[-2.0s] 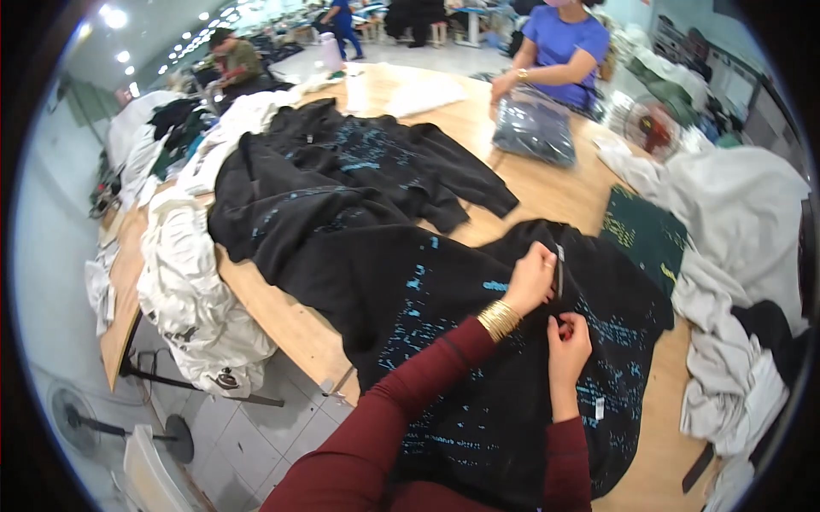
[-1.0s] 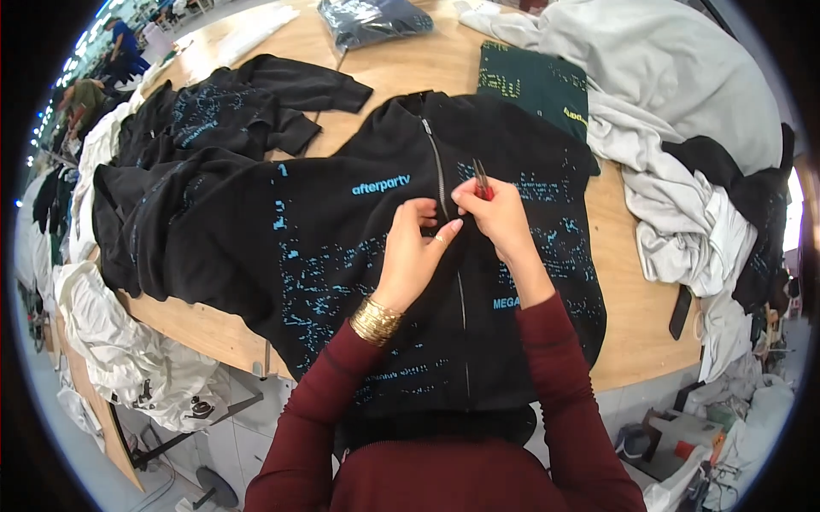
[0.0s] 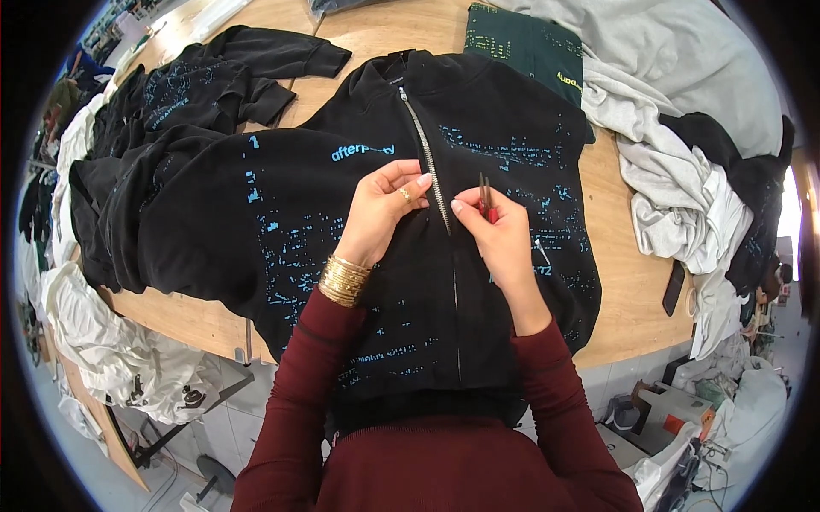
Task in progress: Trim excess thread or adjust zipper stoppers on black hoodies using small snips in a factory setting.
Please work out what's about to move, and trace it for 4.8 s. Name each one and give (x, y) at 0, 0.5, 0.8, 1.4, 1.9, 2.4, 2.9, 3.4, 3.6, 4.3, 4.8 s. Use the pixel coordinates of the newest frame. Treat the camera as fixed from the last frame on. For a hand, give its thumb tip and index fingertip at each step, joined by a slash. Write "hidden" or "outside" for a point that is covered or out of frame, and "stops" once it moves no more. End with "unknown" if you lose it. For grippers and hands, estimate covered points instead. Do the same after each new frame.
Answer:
black zip hoodie with blue print: (433, 209) (439, 212) (432, 215) (437, 220) (438, 225) stops
red-handled thread snips: (487, 205) (489, 194) (498, 239) (505, 251) (499, 261) (502, 261) (486, 255) (483, 256) (483, 254) (474, 281) (503, 272)
left hand: (426, 178)/(429, 169) (460, 249)/(438, 238) (449, 242)/(433, 244) (438, 249)/(441, 230) (446, 269)/(435, 258) (440, 248)/(444, 249) (432, 249)/(441, 251) (438, 249)/(443, 252) (438, 250)/(443, 252) (433, 246)/(442, 250) (429, 243)/(440, 251)
right hand: (459, 203)/(460, 205) (455, 199)/(453, 202) (457, 240)/(475, 240) (469, 253)/(470, 254) (465, 256)/(469, 259) (466, 258)/(466, 258) (469, 259)/(485, 245) (478, 259)/(489, 252) (476, 256)/(488, 249) (453, 270)/(452, 244) (477, 261)/(483, 258)

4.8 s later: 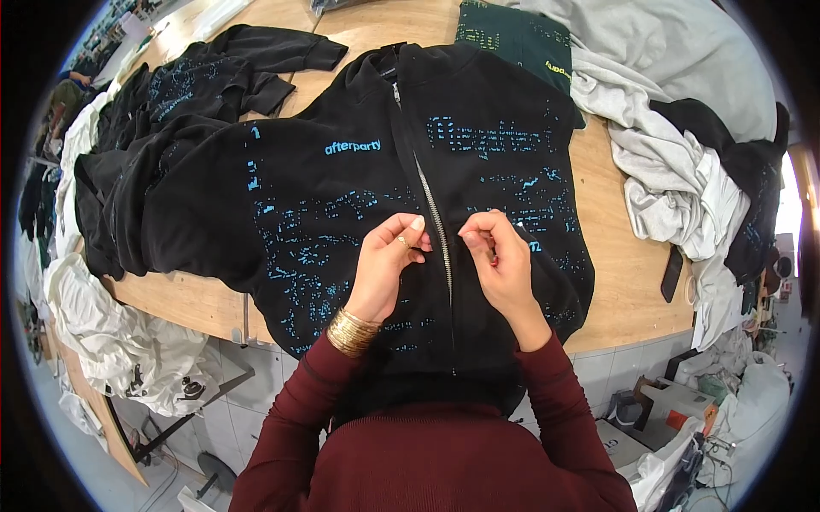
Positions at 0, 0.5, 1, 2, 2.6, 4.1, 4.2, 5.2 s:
black zip hoodie with blue print: (428, 202) (428, 205) (425, 207) (428, 209) (429, 208) (422, 219) (429, 218) (428, 219)
red-handled thread snips: (489, 246) (478, 260) (511, 309) (479, 252) (498, 250) (476, 294) (493, 293) (474, 294)
left hand: (417, 219)/(428, 227) (416, 218)/(427, 225) (409, 216)/(418, 223) (450, 271)/(427, 247) (451, 269)/(426, 246) (439, 271)/(416, 241) (442, 297)/(417, 258) (452, 307)/(433, 284)
right hand: (464, 236)/(470, 231) (461, 245)/(464, 236) (490, 312)/(499, 325) (452, 256)/(451, 252) (469, 251)/(470, 252) (452, 297)/(454, 296) (461, 293)/(462, 292) (469, 298)/(477, 287)

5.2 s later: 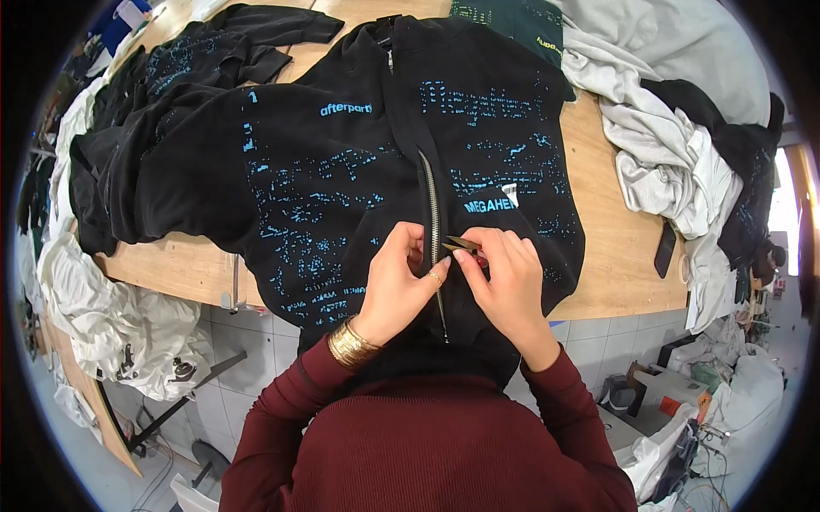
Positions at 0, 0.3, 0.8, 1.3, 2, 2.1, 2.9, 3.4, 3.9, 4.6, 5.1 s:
black zip hoodie with blue print: (422, 175) (423, 175) (424, 175) (422, 174) (424, 177) (425, 176) (402, 176) (408, 185) (429, 176) (432, 170) (430, 180)
red-handled thread snips: (468, 247) (469, 247) (470, 253) (481, 273) (489, 250) (501, 247) (509, 233) (554, 287) (487, 244) (500, 247) (460, 260)
left hand: (446, 264)/(426, 240) (447, 265)/(427, 240) (449, 265)/(427, 242) (446, 266)/(424, 248) (451, 275)/(435, 251) (449, 274)/(433, 251) (459, 264)/(443, 242) (463, 271)/(445, 250) (450, 267)/(432, 244) stops
right hand: (463, 252)/(470, 240) (464, 251)/(472, 241) (459, 257)/(465, 249) (450, 257)/(460, 239) (468, 235)/(470, 232) (477, 231)/(479, 232) (487, 222)/(489, 230) (526, 275)/(522, 270) (457, 241)/(461, 241) (469, 237)/(475, 239) (453, 260)/(459, 250)

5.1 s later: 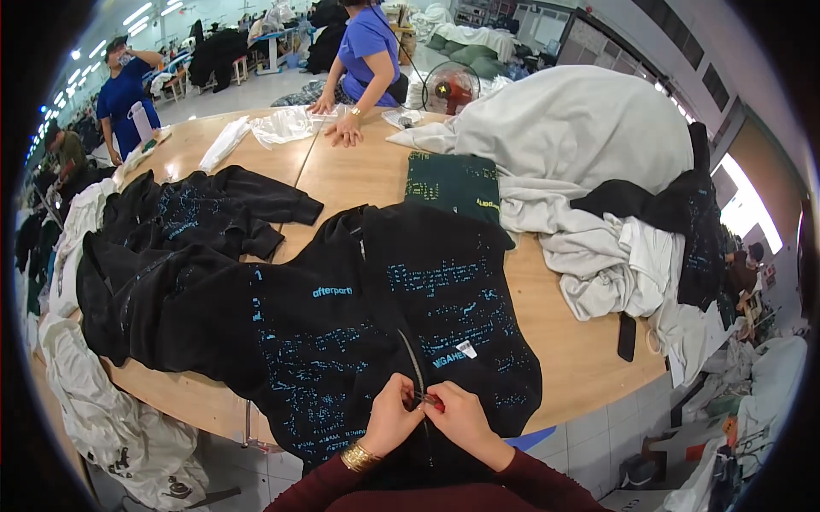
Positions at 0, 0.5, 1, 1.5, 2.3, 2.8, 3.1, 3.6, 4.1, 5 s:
red-handled thread snips: (433, 401) (453, 383) (485, 385) (488, 410) (432, 377) (430, 383) (427, 383) (429, 382) (443, 373) hidden
left hand: (425, 403)/(411, 390) (431, 402)/(413, 390) (432, 403)/(414, 393) (425, 391)/(408, 378) (399, 382)/(403, 382) (403, 382)/(405, 381) (403, 381)/(406, 382) (404, 381)/(406, 382) (404, 383)/(406, 382) (430, 416)/(405, 409)
right hand: (427, 402)/(431, 393) (437, 388)/(439, 387) (468, 399)/(463, 406) (471, 416)/(471, 411) (421, 383)/(428, 369) (430, 388)/(431, 378) (427, 388)/(431, 379) (428, 385)/(433, 378) (432, 379)/(434, 373) (494, 474)/(503, 471)

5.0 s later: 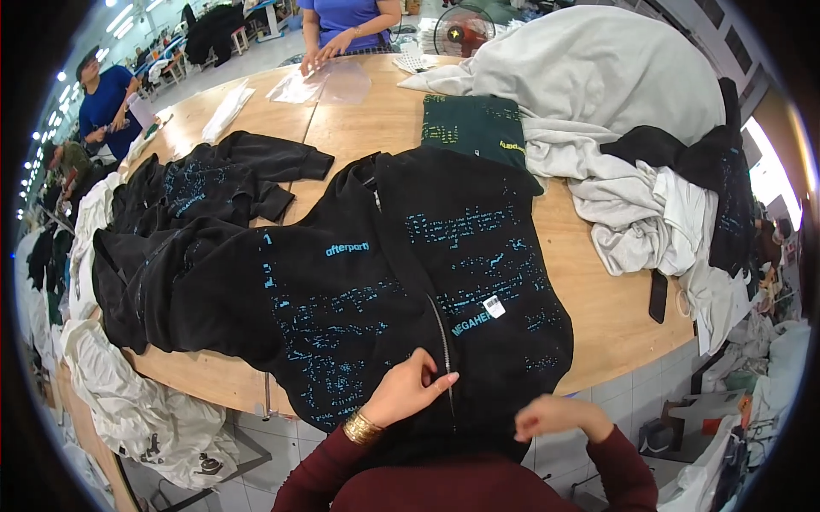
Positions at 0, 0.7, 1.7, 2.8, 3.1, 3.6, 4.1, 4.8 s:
black zip hoodie with blue print: (425, 303) (421, 299) (418, 301) (420, 300) (421, 301) (404, 305) stops
red-handled thread snips: hidden (478, 373) (487, 354) (478, 371) (481, 373) (461, 373) (500, 331) (518, 333)
left hand: (454, 378)/(428, 370) (442, 371)/(426, 382) (437, 379)/(434, 378) (446, 374)/(445, 374) (446, 375)/(445, 376) (439, 371)/(443, 371) (440, 389)/(445, 377) (374, 375)/(376, 364)
right hand: (519, 439)/(528, 436) (455, 380)/(457, 384) (456, 362)/(454, 362) (476, 375)/(481, 367) (472, 379)/(480, 366) (448, 379)/(447, 354) (478, 336)/(483, 344) (494, 330)/(499, 341)

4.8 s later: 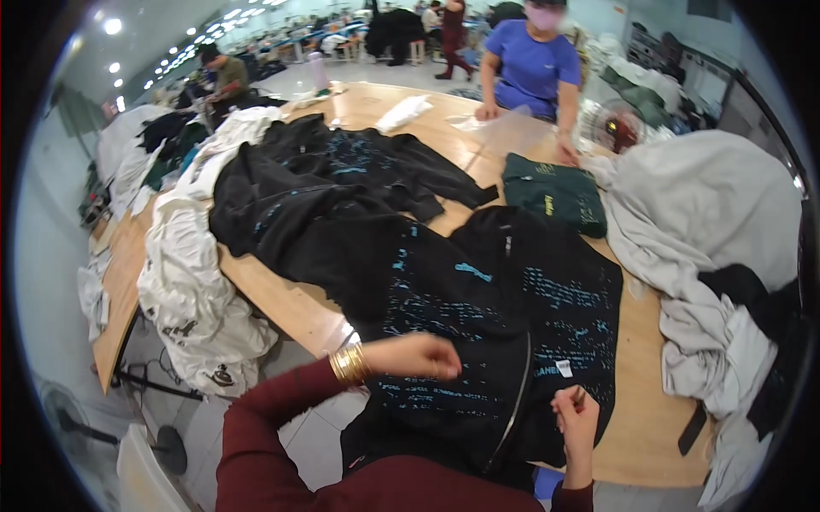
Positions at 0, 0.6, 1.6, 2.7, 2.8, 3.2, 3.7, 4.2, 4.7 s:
black zip hoodie with blue print: (502, 339) (502, 339) (500, 335) (501, 331) (502, 331) (523, 332) (506, 334) (501, 329) (501, 328)
red-handled thread snips: (575, 402) (532, 415) (532, 404) (512, 388) (514, 392) (549, 382) (525, 401) (557, 394) (532, 398)
left hand: (454, 376)/(457, 370) (461, 313)/(457, 282) (506, 401)/(501, 400) (510, 402)/(505, 390) (508, 403)/(503, 391) (511, 404)/(506, 391) (513, 411)/(510, 396) (521, 408)/(517, 392) (514, 403)/(510, 392)
right hand: (559, 391)/(558, 402) (515, 413)/(517, 417) (513, 401)/(517, 412) (511, 395)/(514, 381) (509, 395)/(512, 382) (534, 373)/(536, 373) (518, 403)/(518, 390) (534, 391)/(540, 391) (513, 396)/(516, 387)

